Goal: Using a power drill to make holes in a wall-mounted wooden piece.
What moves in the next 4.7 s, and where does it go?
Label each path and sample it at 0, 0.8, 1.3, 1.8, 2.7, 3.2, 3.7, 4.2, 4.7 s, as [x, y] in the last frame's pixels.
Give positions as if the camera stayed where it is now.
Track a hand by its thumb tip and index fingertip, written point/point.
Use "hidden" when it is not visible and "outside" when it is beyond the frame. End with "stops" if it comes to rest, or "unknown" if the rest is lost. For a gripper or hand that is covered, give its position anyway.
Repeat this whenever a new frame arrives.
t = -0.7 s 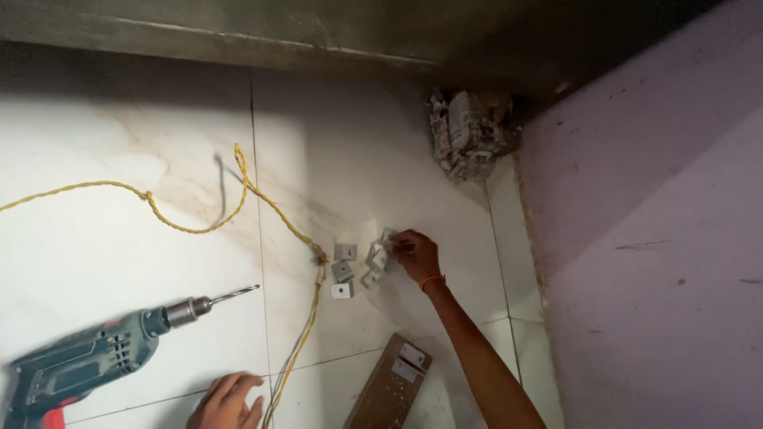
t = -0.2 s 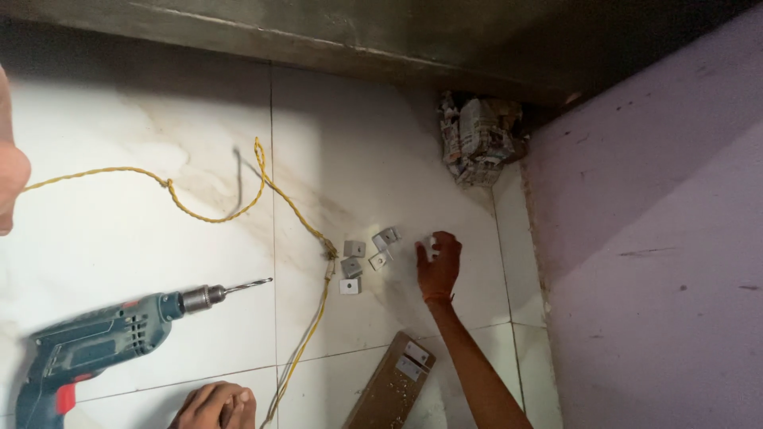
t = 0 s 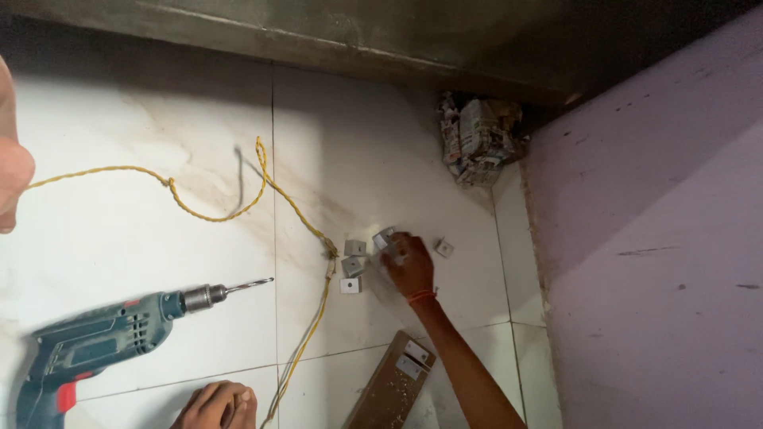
metal angle bracket: [355, 248] [355, 248] [355, 248] [355, 248] [339, 246] [385, 246] [367, 244] [371, 276] [356, 272]
metal angle bracket: [351, 285] [351, 285] [343, 297] [328, 316] stops
metal angle bracket: [389, 257] [423, 312] stops
metal angle bracket: [383, 242] [413, 293] [418, 299] stops
metal angle bracket: [389, 232] [389, 232] [389, 232] [389, 232] [365, 234] [419, 230] stops
left hand: [248, 395]/[246, 393] [249, 387]/[241, 398] [244, 382]/[234, 406] [244, 381]/[235, 400] [235, 395]/[231, 387] unknown
right hand: [383, 252]/[394, 236] [403, 291]/[404, 281] [345, 305]/[358, 281] [357, 315]/[370, 292] [329, 258]/[346, 236] [375, 263]/[394, 236] [360, 270]/[376, 238] [350, 285]/[363, 264] [352, 281]/[363, 255]

